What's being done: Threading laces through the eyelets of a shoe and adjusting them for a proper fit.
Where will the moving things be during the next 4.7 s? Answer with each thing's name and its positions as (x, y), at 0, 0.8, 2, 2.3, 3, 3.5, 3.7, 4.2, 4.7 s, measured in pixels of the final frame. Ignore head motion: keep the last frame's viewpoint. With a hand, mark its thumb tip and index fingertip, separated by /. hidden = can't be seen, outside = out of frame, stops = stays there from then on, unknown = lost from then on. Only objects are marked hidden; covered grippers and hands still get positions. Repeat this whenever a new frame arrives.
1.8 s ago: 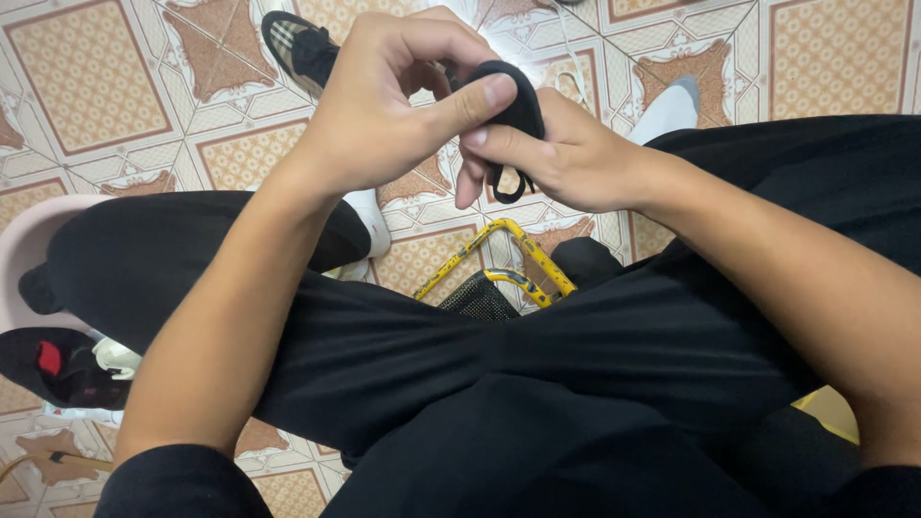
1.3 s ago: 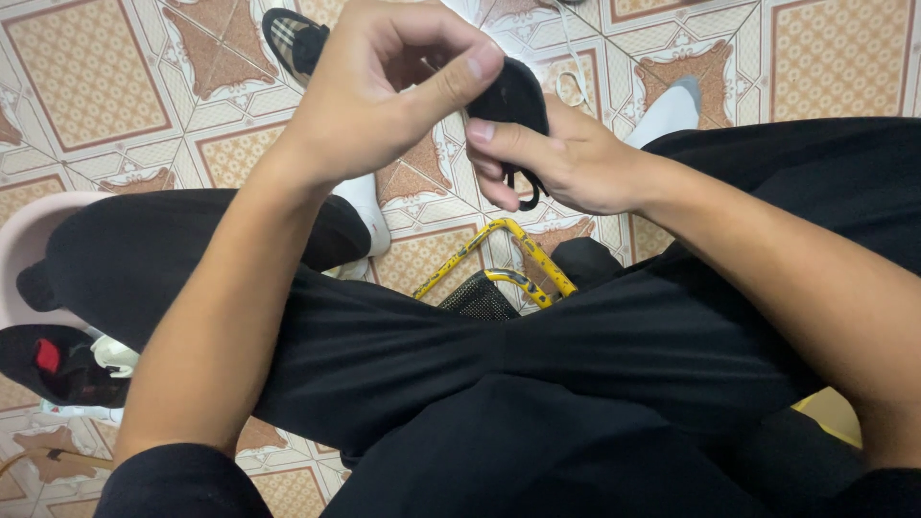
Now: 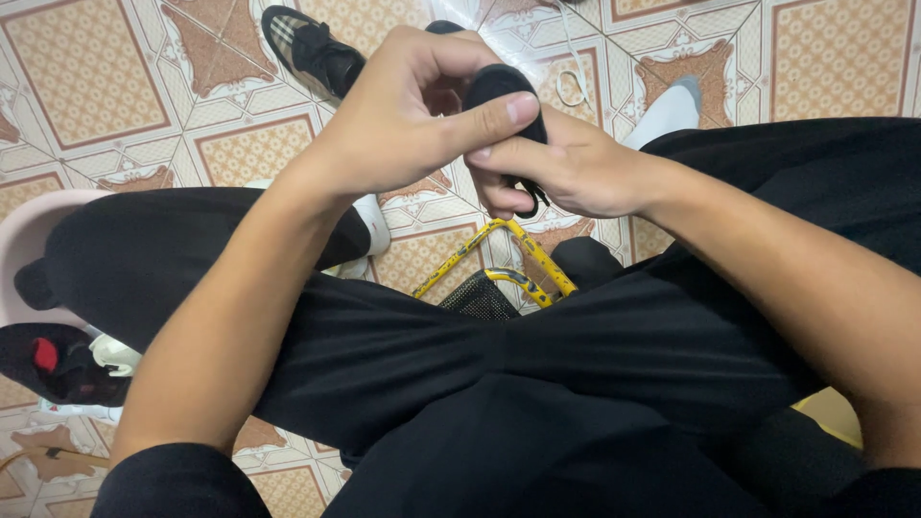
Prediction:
bundle of black shoelaces: (508, 118) (510, 127) (543, 121) (537, 138) (523, 166) (516, 173) (514, 174) (506, 183) (505, 183)
left hand: (522, 115)/(515, 120) (516, 112)/(513, 116) (485, 152)/(512, 105) (486, 148)/(513, 114) (512, 143)/(532, 142) (503, 168)/(527, 158) (488, 164)/(519, 158) (470, 224)/(527, 160) (433, 196)/(520, 158)
right hand: (481, 151)/(496, 179) (487, 156)/(513, 209) (515, 159)/(538, 199) (517, 172)/(541, 207) (513, 205)/(535, 236) (508, 209)/(530, 240) (509, 208)/(531, 239) (516, 219)/(518, 246) (518, 220)/(521, 243)

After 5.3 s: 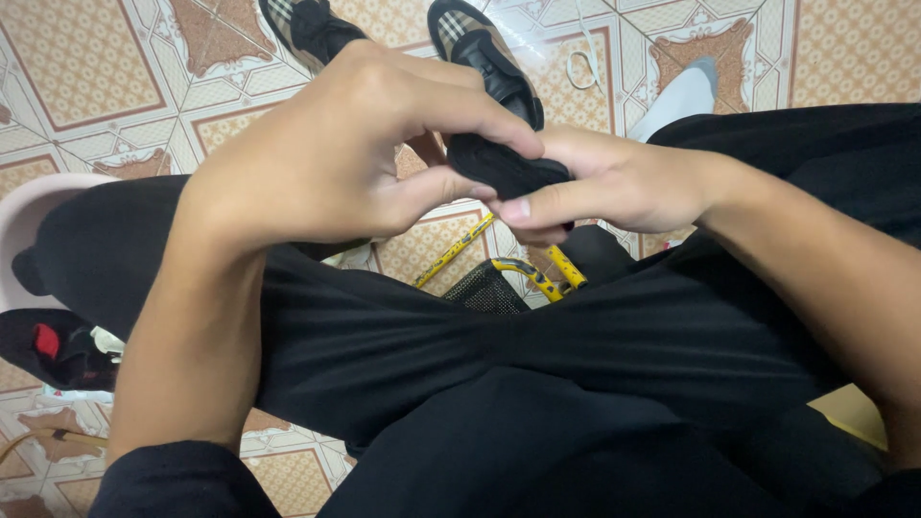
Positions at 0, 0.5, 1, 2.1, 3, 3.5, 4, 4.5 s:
bundle of black shoelaces: (507, 170) (502, 160) (501, 157) (517, 114) (523, 81) hidden hidden hidden
left hand: (435, 181)/(522, 148) (438, 172)/(511, 125) (464, 181)/(510, 127) (504, 121)/(500, 106) (526, 64)/(539, 62) (383, 3)/(383, 32) outside/(360, 17) outside
right hand: (515, 211)/(536, 233) (540, 107)/(499, 205) (531, 119)/(504, 209) (544, 93)/(491, 154) (551, 42)/(512, 111) (532, 118)/(550, 135) (550, 108)/(575, 111) (545, 120)/(561, 111)

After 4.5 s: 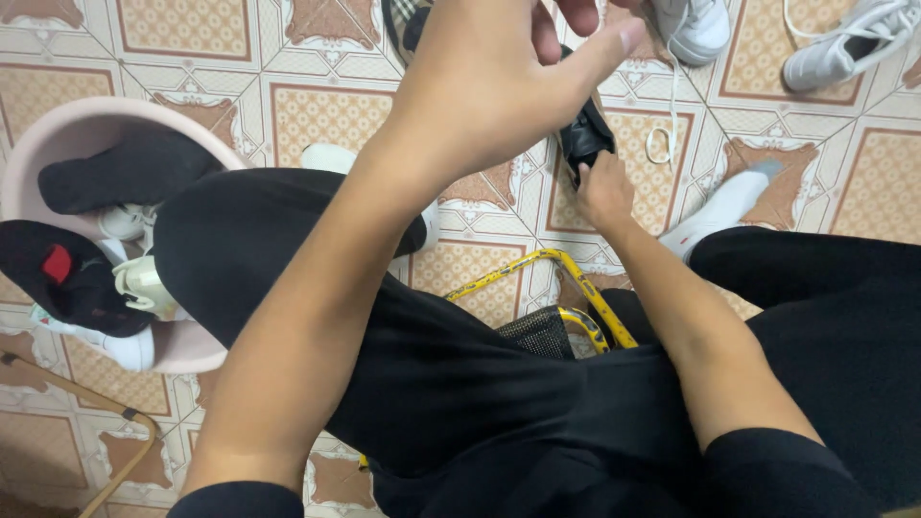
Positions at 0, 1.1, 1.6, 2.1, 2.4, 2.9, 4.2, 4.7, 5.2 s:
black and plaid sneaker with black laces: (407, 26) (407, 26) (382, 13) (390, 18) (392, 17) (399, 24) (396, 20) (399, 24) (406, 7)
left hand: (623, 37)/(593, 33) (704, 246)/(699, 253) (824, 244)/(808, 257) (889, 255)/(868, 248) (790, 212)/(787, 203) (804, 215)/(800, 201) (849, 240)/(818, 200) (821, 218)/(811, 196) (814, 76)/(804, 56)
right hand: (583, 168)/(599, 165) (471, 182)/(466, 194) (463, 72)/(455, 68) (443, 31)/(460, 16) (450, 48)/(459, 20) (457, 42)/(465, 34) (454, 37)/(458, 27) (465, 19)/(477, 19) outside

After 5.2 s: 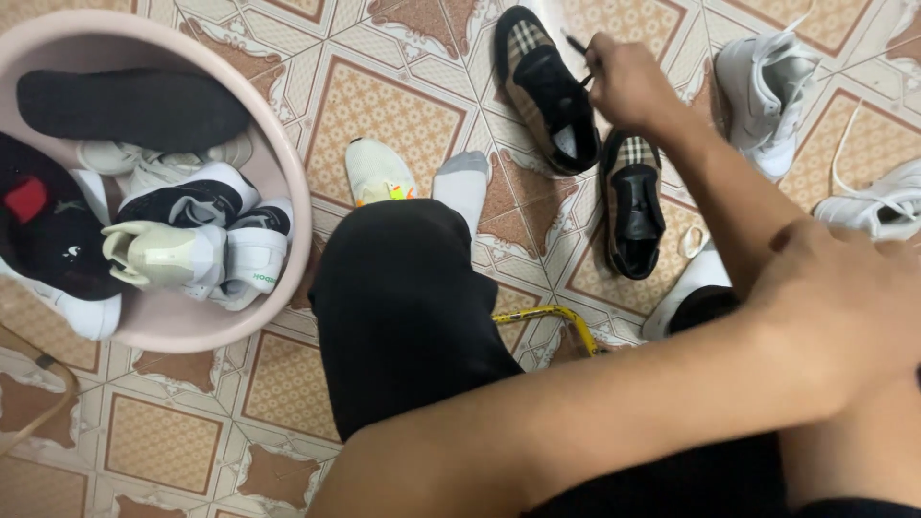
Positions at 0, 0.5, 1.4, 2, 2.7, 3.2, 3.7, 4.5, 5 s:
black and plaid sneaker with black laces: (545, 89) (654, 101) (905, 339) (906, 312) (849, 305) (845, 266) (822, 275) (790, 262) (799, 265)
left hand: (894, 303)/(880, 277) (880, 180)/outside (798, 260)/(778, 280) (822, 257)/(794, 288) (873, 242)/(841, 289) (878, 250)/(841, 258) (890, 250)/(827, 276) (901, 251)/(843, 287) (890, 256)/(846, 295)
right hand: (602, 71)/(595, 67) (839, 103)/(852, 123) outside outside outside outside outside outside outside

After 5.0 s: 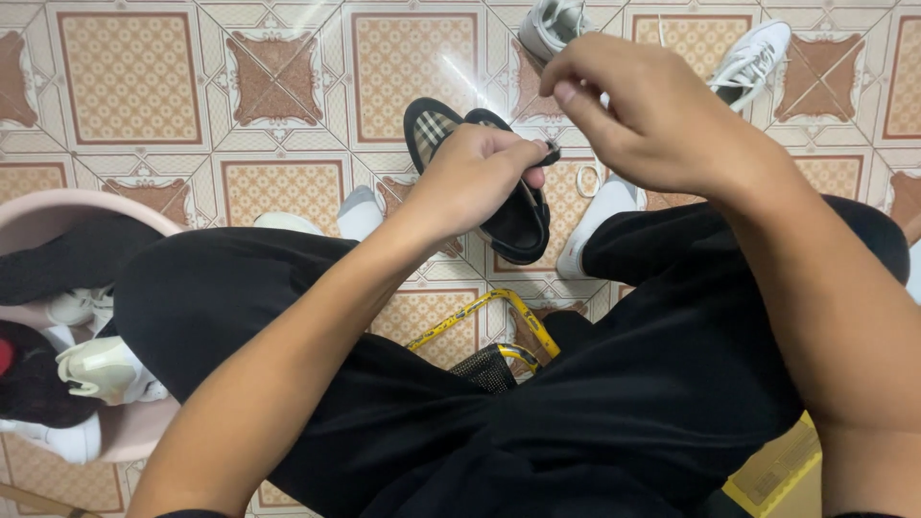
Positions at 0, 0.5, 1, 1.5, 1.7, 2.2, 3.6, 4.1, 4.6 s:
black and plaid sneaker with black laces: (481, 184) (481, 183) (496, 146) (545, 115) (547, 130) (578, 134) (399, 27) (355, 22) (315, 12)
left hand: (538, 148)/(534, 192) (536, 148)/(543, 186) (467, 30)/(479, 27) outside/(349, 19) (410, 28)/(397, 29) (542, 208)/(509, 185) (347, 4)/outside outside outside
right hand: (568, 97)/(554, 91) (538, 169)/(547, 167) (577, 96)/(578, 112) outside/(684, 68) outside/(718, 47) (722, 3)/(716, 61) unknown

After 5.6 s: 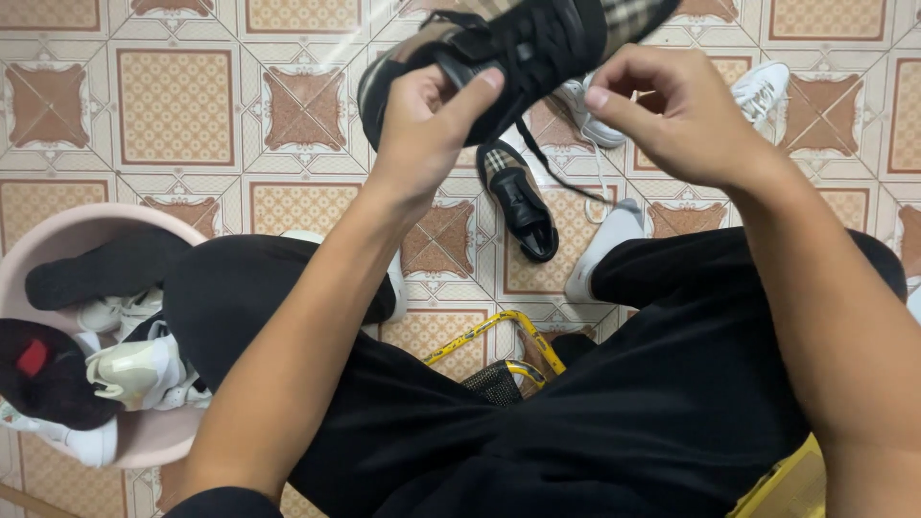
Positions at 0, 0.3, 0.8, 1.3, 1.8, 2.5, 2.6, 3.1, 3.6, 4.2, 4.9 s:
black and plaid sneaker with black laces: (511, 58) (528, 89) (523, 128) (530, 174) (530, 182) (551, 203) (546, 198) (525, 185) (532, 181) (535, 183) (548, 188)
left hand: (491, 82)/(502, 87) (513, 121)/(521, 120) (516, 146)/(528, 138) (514, 148)/(512, 176) (511, 146)/(507, 177) (515, 168)/(514, 191) (516, 173)/(517, 193) (513, 171)/(503, 195) (517, 169)/(487, 192) (510, 170)/(499, 163) (507, 193)/(518, 189)
right hand: (596, 102)/(596, 107) (574, 124)/(574, 127) (557, 156)/(544, 139) (555, 175)/(541, 167) (555, 179)/(548, 171) (580, 160)/(579, 164) (575, 162)/(564, 163) (531, 204)/(539, 193) (535, 215)/(536, 212) (563, 176)/(574, 191) (555, 175)/(550, 190)

